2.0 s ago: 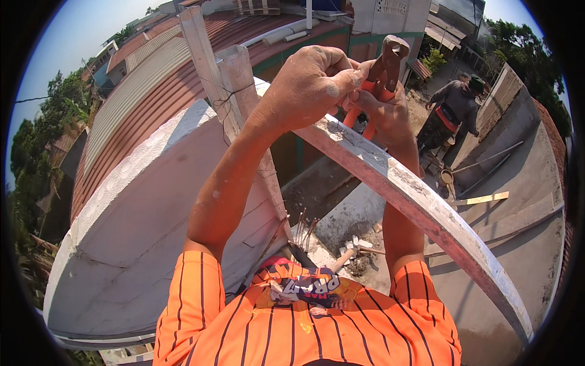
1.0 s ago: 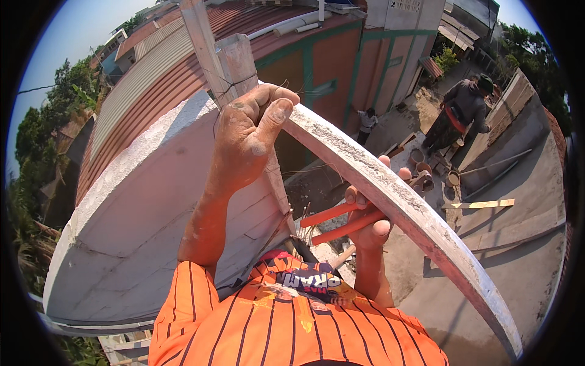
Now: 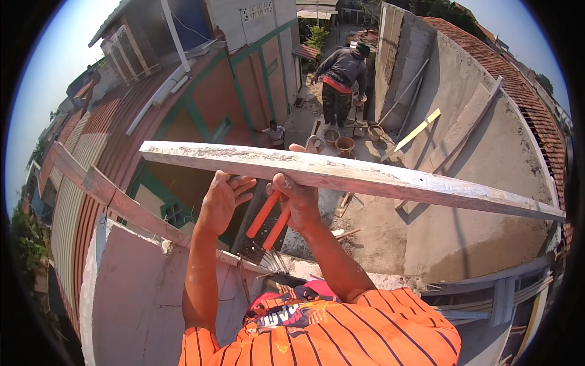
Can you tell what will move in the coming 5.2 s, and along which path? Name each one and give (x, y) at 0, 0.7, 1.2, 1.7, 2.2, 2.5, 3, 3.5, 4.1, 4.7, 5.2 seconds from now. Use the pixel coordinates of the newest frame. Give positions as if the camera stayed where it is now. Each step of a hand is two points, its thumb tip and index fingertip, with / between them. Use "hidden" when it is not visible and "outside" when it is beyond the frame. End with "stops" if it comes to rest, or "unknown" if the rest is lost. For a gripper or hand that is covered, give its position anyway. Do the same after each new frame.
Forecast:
long cement-stained metal straightedge: (352, 176) (423, 108) (415, 105) (423, 119) (453, 97) (466, 111) (472, 133) (486, 147) (523, 196) (535, 195) (540, 197)
orange-handled pincers: (279, 206) (382, 258) (356, 298) (352, 323) (372, 335) (398, 335) (427, 364) (483, 331) (551, 270) hidden hidden
left hand: (212, 171)/(236, 165) (165, 84)/(172, 65) (209, 92)/(225, 79) (271, 94)/(285, 81) (327, 48)/(343, 39) (362, 58)/(374, 56) (387, 106)/(388, 103) (408, 118)/(404, 104) (513, 205)/(509, 167) (541, 197)/(539, 181) (541, 195)/(542, 185)
right hand: (278, 174)/(291, 148) (382, 244)/(387, 225) (349, 296)/(354, 286) (345, 318)/(349, 313) (367, 330)/(373, 325) (395, 333)/(398, 327) (431, 359)/(432, 359) (484, 326)/(485, 325) (546, 265)/(550, 268) unknown

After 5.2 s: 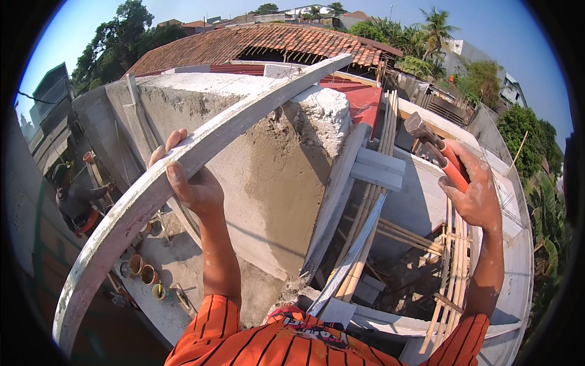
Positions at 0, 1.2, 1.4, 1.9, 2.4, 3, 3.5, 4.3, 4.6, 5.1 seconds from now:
long cement-stained metal straightedge: (183, 163) (184, 118) (184, 118) (178, 107) (182, 106) (180, 111) (177, 116) (177, 120) (176, 118) (173, 113)
orange-handled pincers: (442, 156) (340, 52) (338, 50) (348, 64) (325, 86) (310, 89) (307, 91) stops
left hand: (169, 166)/(167, 140) (153, 124)/(159, 116) (153, 124)/(159, 116) (149, 108)/(157, 99) (152, 105)/(159, 98) (154, 111)/(161, 105) (153, 115)/(159, 110) (152, 119)/(159, 113) (154, 118)/(161, 110) (150, 111)/(158, 101)
right hand: (446, 183)/(448, 141) (371, 78)/(358, 59) (370, 75)/(355, 58) (385, 77)/(364, 62) (363, 99)/(346, 86) (348, 100)/(331, 85) (335, 100)/(326, 87) (302, 69)/(322, 69) (302, 69)/(322, 67) (306, 69)/(317, 70)

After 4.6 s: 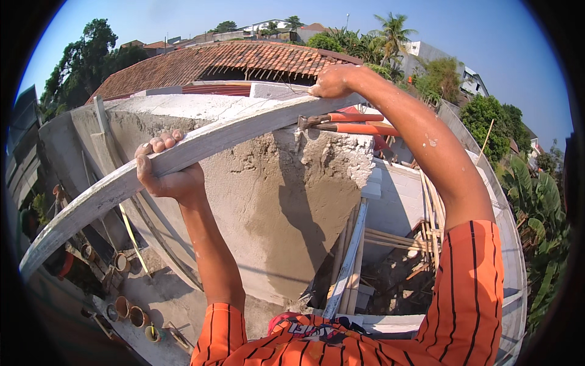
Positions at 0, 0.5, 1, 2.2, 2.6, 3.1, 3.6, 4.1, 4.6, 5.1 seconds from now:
long cement-stained metal straightedge: (172, 159) (168, 153) (173, 154) (176, 143) (173, 128) (170, 141) (183, 156) (211, 175) (212, 172) (189, 140)
orange-handled pincers: (346, 123) (346, 123) (346, 123) (345, 122) (344, 121) (345, 134) (332, 141) (339, 142) (337, 135) (339, 125)
left hand: (142, 161)/(149, 149) (136, 152)/(145, 136) (138, 145)/(146, 132) (142, 140)/(148, 140) (132, 125)/(141, 117) (127, 142)/(137, 129) (132, 163)/(135, 137) (169, 208)/(161, 188) (165, 194)/(165, 176) (138, 155)/(141, 131)
right hand: (311, 92)/(327, 89) (315, 92)/(324, 93) (318, 89)/(329, 90) (369, 132)/(358, 108) (385, 141)/(373, 120) (384, 168)/(374, 130) (356, 159)/(350, 126) (356, 166)/(354, 131) (354, 157)/(355, 125) (352, 142)/(353, 116)

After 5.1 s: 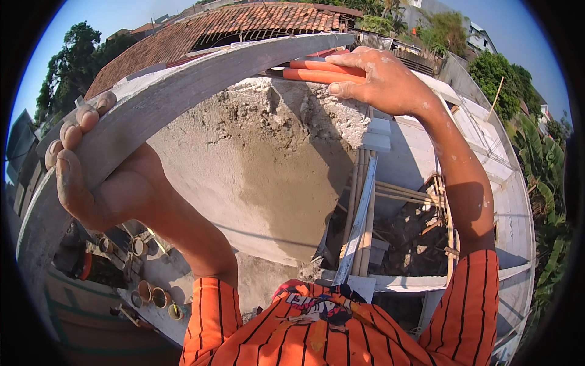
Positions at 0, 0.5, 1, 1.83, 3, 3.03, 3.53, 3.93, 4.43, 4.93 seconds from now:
long cement-stained metal straightedge: (114, 135) (117, 141) (142, 175) (140, 171) (176, 196) (168, 194) (173, 197) (114, 81) (146, 202) (99, 256)
left hand: (69, 170)/(63, 148) (74, 175)/(68, 156) (106, 215)/(93, 204) (105, 219)/(89, 198) (150, 257)/(132, 239) (142, 252)/(124, 233) (151, 242)/(123, 208) (43, 97)/(56, 72) (135, 254)/(122, 226) (101, 289)/(88, 273)
right hand: (336, 92)/(337, 62) (335, 87)/(338, 59) (332, 87)/(337, 60) (328, 88)/(334, 61) (324, 78)/(333, 64) stops

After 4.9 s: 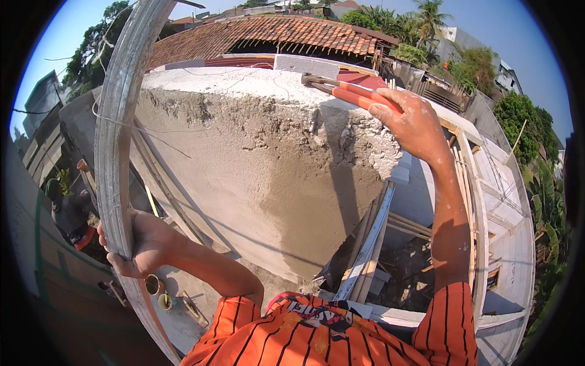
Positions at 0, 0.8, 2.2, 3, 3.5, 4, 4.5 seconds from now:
long cement-stained metal straightedge: (117, 229) (175, 250) (222, 251) (220, 253) (223, 246) (220, 244) (225, 244)
orange-handled pincers: (349, 93) (358, 111) stops
nail with thin string attached: hidden hidden hidden hidden (233, 244) (239, 229) (240, 241)
left hand: (111, 260)/(101, 241) (160, 251)/(158, 232) (231, 262)/(205, 238) (220, 245)/(212, 233) (221, 240)/(223, 231) (216, 244)/(228, 234) (234, 241)/(229, 232)
right hand: (373, 108)/(383, 94) (183, 175)/(202, 133) (222, 266)/(230, 249) (239, 260)/(237, 248) (239, 242)/(242, 238) (243, 227)/(246, 219) (249, 240)/(248, 236)

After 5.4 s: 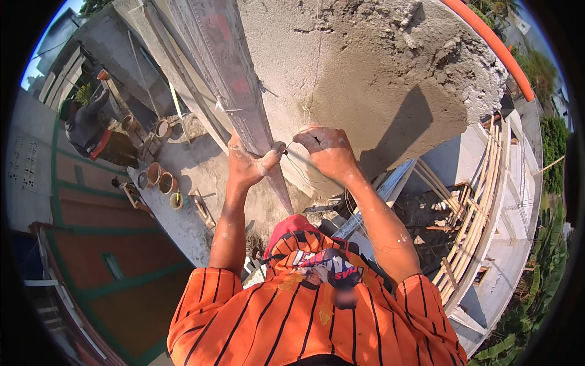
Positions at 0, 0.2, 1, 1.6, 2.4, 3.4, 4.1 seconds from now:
long cement-stained metal straightedge: (261, 146) (264, 150) (305, 150) (323, 164) (226, 127) (232, 121) (215, 116)
nail with thin string attached: (290, 145) (295, 151) hidden hidden (369, 187) (373, 204) (481, 189)
left hand: (277, 148)/(260, 127) (281, 151)/(265, 131) (321, 160)/(310, 130) (339, 183)/(328, 150) (236, 120)/(227, 114) (236, 115)/(238, 102) (221, 113)/(216, 104)
right hand: (300, 140)/(299, 138) (309, 151)/(308, 148) (322, 168)/(322, 162) (340, 185)/(353, 187) (378, 198)/(377, 206) (377, 215)/(375, 221) (485, 198)/(486, 197)

